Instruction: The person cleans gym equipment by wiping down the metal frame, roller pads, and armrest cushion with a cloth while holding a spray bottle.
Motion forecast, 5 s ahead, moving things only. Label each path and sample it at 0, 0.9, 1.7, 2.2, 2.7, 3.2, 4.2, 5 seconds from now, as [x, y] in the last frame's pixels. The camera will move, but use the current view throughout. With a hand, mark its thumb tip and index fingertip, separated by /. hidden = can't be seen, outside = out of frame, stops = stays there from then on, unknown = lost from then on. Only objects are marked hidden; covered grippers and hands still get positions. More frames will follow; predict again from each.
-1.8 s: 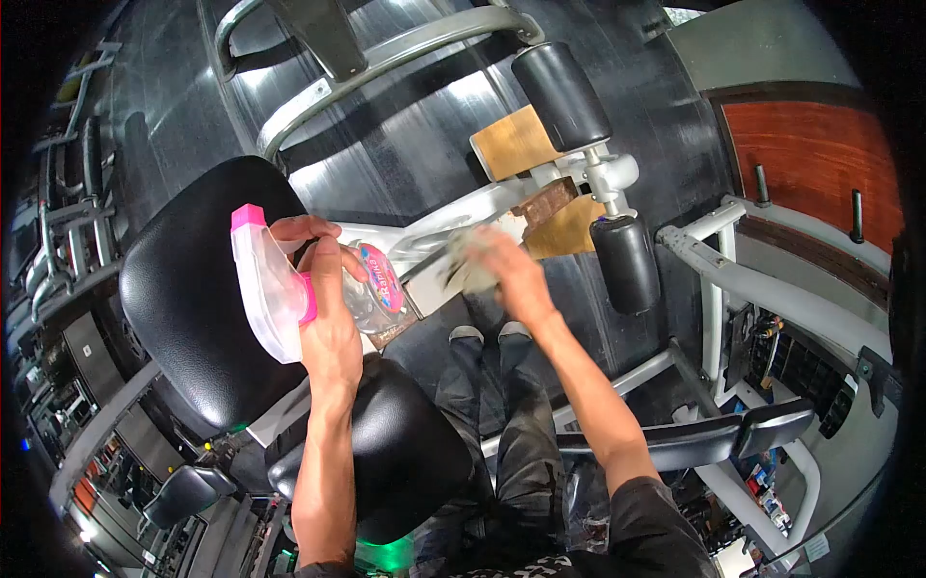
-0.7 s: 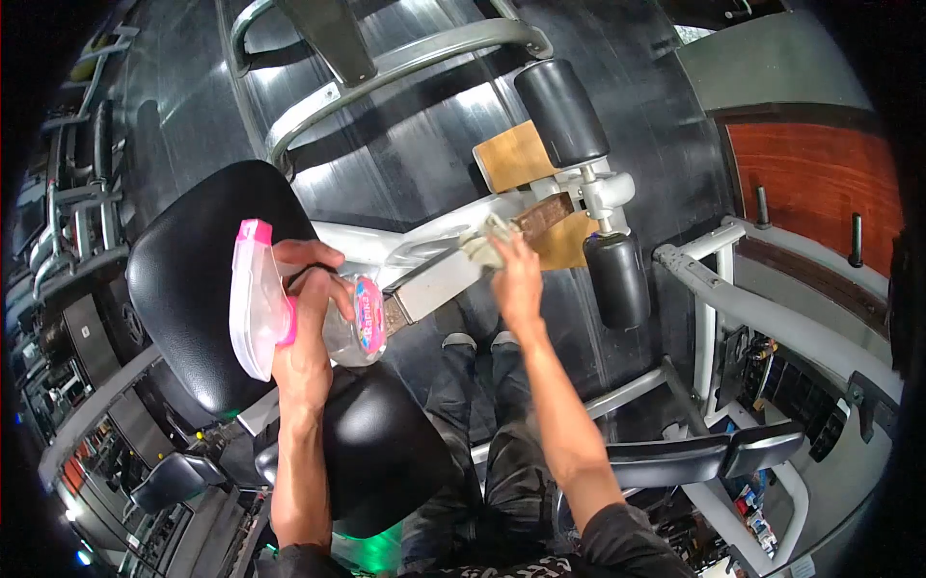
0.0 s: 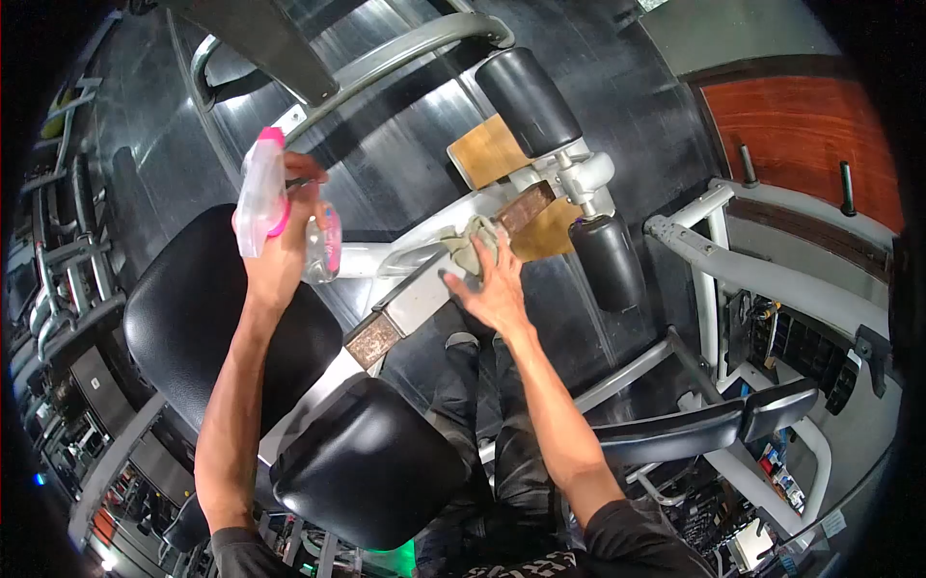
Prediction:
clear spray bottle with pink nozzle: [287, 217] [300, 203] [304, 206] [303, 207] [305, 205] [306, 200] [301, 187] [303, 180]
beige cleaning cloth: [475, 246] [397, 300] [477, 248] [469, 255] [482, 248] [453, 282] [409, 303] [415, 261]
left hand: [311, 182]/[309, 160] [333, 175]/[332, 155] [338, 181]/[337, 158] [338, 183]/[338, 159] [340, 186]/[343, 161] [344, 183]/[342, 161] [334, 179]/[334, 159] [320, 171]/[320, 154]
right hand: [453, 272]/[474, 235] [421, 322]/[394, 289] [492, 259]/[481, 231] [485, 271]/[467, 240] [499, 266]/[487, 236] [478, 292]/[451, 274] [436, 321]/[407, 298] [423, 257]/[424, 253]

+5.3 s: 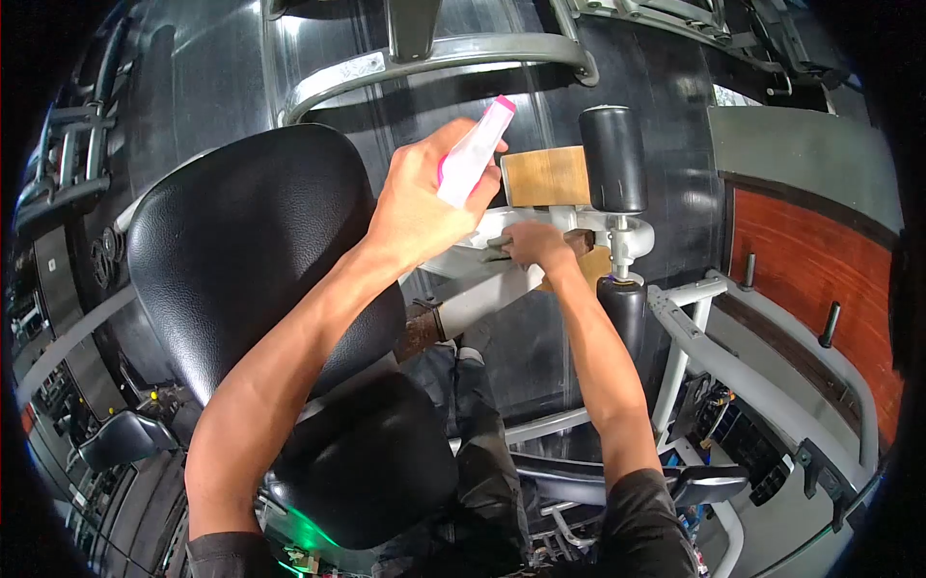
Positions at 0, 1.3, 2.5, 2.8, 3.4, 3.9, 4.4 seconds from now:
beige cleaning cloth: [499, 247] [432, 288] [509, 238] [500, 249] [472, 263] [428, 295] [413, 290]
right hand: [501, 251]/[504, 241] [445, 289]/[440, 278] [523, 237]/[526, 242] [519, 245]/[513, 241] [483, 262]/[479, 252] [433, 299]/[428, 278] [413, 298]/[410, 280]

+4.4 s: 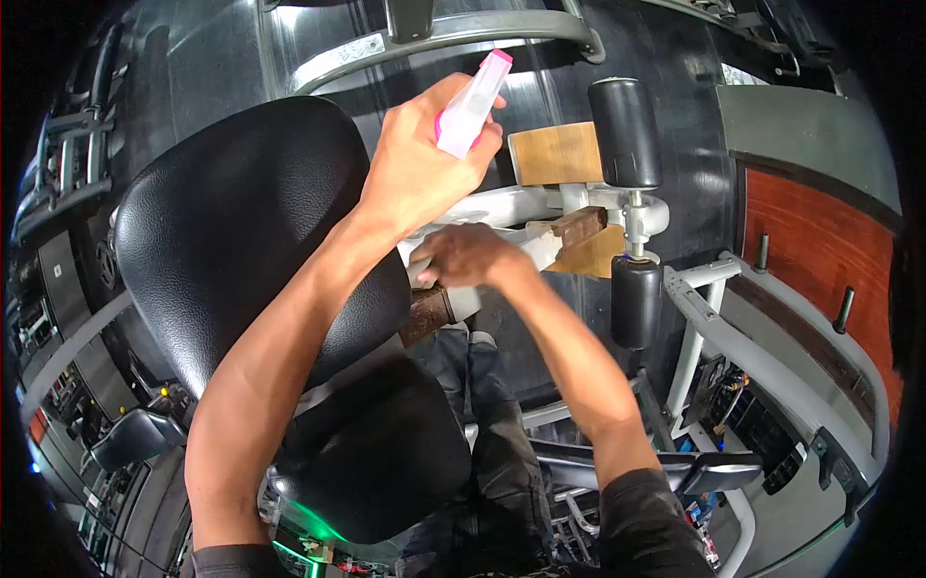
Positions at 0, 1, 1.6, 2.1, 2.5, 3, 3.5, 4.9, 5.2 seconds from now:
clear spray bottle with pink nozzle: [466, 116] [450, 124] [498, 217] [499, 345] [523, 381] [481, 417] [472, 426] [485, 430] [505, 431]
beige cleaning cloth: [420, 270] [557, 230] [556, 253] [559, 245] [491, 334] [477, 298] [524, 281] [540, 271] [473, 320]
left hand: [494, 125]/[493, 104] [500, 132]/[505, 109] [535, 217]/[547, 194] [533, 311]/[519, 281] [546, 352]/[538, 314] [490, 401]/[485, 332] [475, 407]/[472, 350] [503, 397]/[502, 355] [518, 409]/[522, 363]
right hand: [420, 278]/[417, 260] [559, 250]/[562, 226] [554, 279]/[558, 249] [562, 262]/[564, 239] [498, 329]/[498, 319] [481, 301]/[483, 288] [527, 275]/[522, 261] [530, 268]/[533, 257] [487, 320]/[483, 304]

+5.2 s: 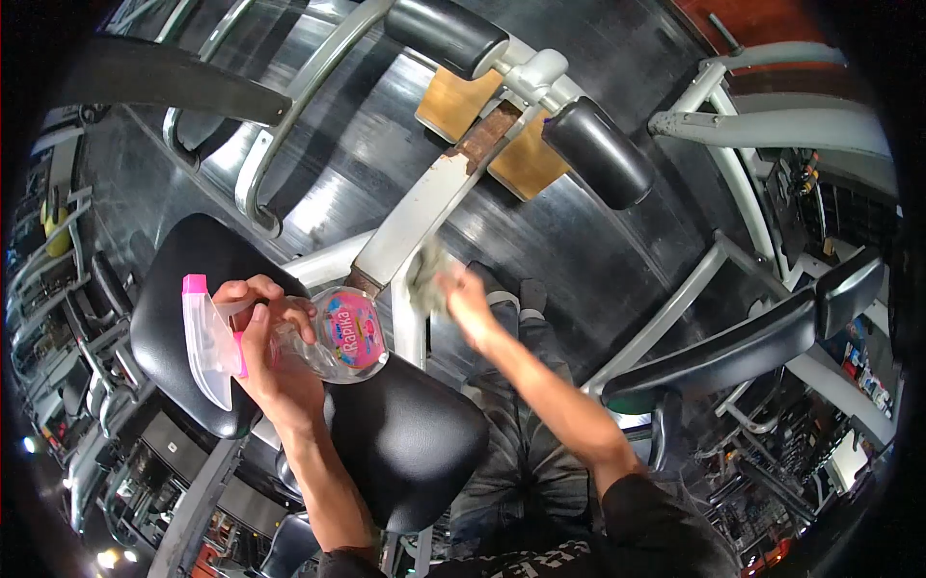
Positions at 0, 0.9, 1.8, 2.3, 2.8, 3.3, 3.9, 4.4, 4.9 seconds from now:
clear spray bottle with pink nozzle: [287, 340] [291, 323] [285, 302] [454, 295] [580, 251] [583, 243] [553, 251] [552, 245] [542, 244]
beige cleaning cloth: [427, 277] [492, 208] [459, 207] [544, 266] [668, 266] [683, 232] [608, 156] [591, 84] [659, 180]
left hand: [257, 310]/[244, 274] [257, 292]/[248, 260] [262, 270]/[252, 242] [530, 330]/[483, 243] [611, 248]/[600, 229] [607, 238]/[596, 232] [574, 245]/[574, 236] [573, 240]/[575, 228] [562, 238]/[562, 228]
right hand: [435, 269]/[432, 258] [490, 206]/[491, 194] [440, 221]/[446, 206] [558, 274]/[548, 252] [685, 274]/[674, 252] [695, 233]/[686, 218] [625, 187]/[605, 156] [609, 123]/[597, 84] [673, 206]/[666, 176]

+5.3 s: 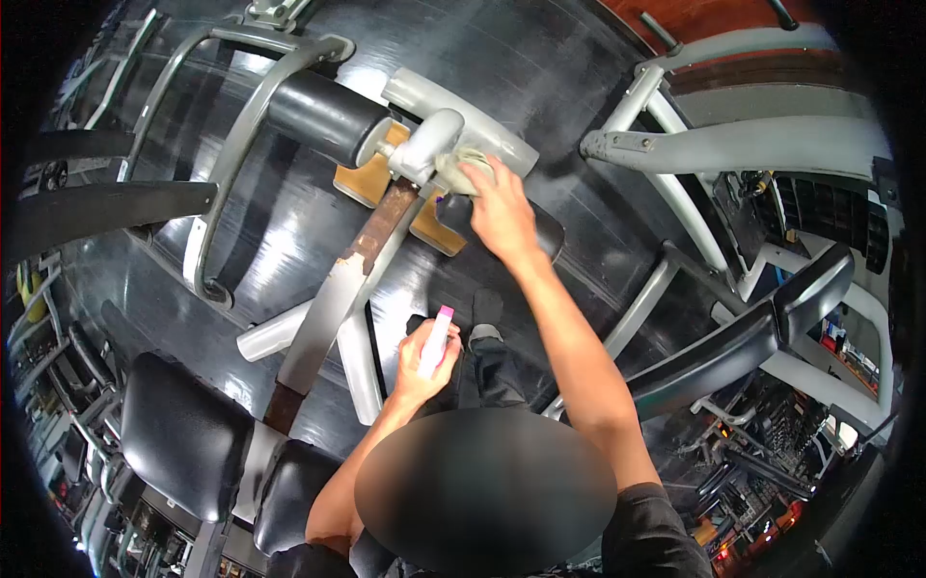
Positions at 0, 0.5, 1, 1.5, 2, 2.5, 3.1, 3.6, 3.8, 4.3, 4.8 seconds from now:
clear spray bottle with pink nozzle: [434, 347] [436, 348] [439, 348] [439, 347] [442, 345] [436, 345] [438, 344] [455, 356] [454, 354] [449, 351] [444, 349]
beige cleaning cloth: [462, 169] [569, 224] [507, 219] [548, 205] [505, 202] [531, 251] [460, 178] [568, 239] [478, 170] [554, 249] [449, 190]
right hand: [482, 196]/[467, 163] [581, 249]/[578, 216] [528, 247]/[506, 223] [550, 210]/[559, 200] [513, 239]/[506, 204] [551, 279]/[523, 255] [483, 209]/[462, 177] [578, 253]/[581, 231] [500, 211]/[482, 171] [569, 281]/[554, 250] [464, 217]/[441, 197]

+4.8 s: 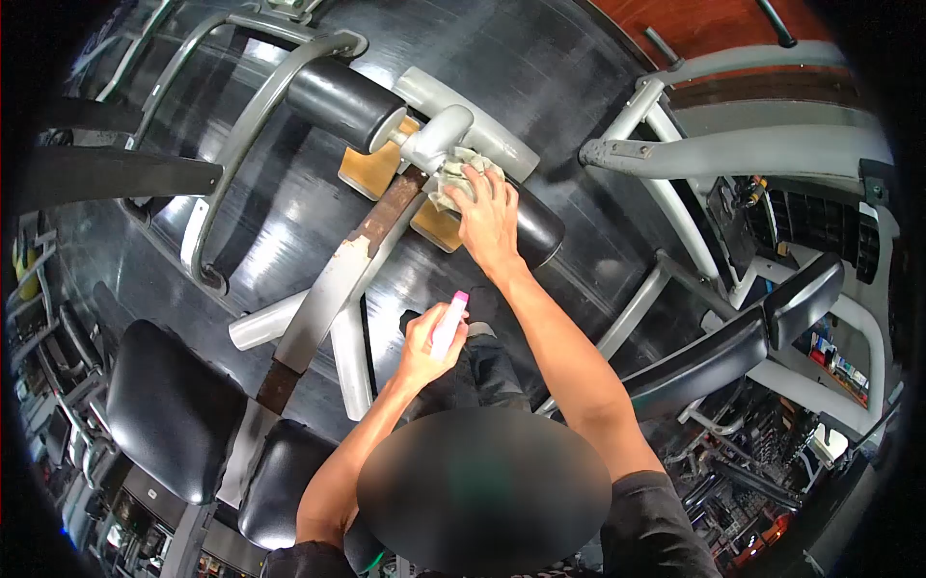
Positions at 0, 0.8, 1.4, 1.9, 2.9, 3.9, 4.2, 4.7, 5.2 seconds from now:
beige cleaning cloth: [459, 178] [468, 159] [557, 220] [536, 228] [461, 175] [505, 157] [488, 191] [558, 201] [548, 232]
right hand: [471, 204]/[451, 184] [495, 180]/[483, 155] [570, 228]/[566, 209] [544, 261]/[531, 228] [447, 190]/[467, 153] [502, 177]/[518, 144] [498, 217]/[497, 185] [559, 208]/[573, 186] [555, 251]/[557, 225]

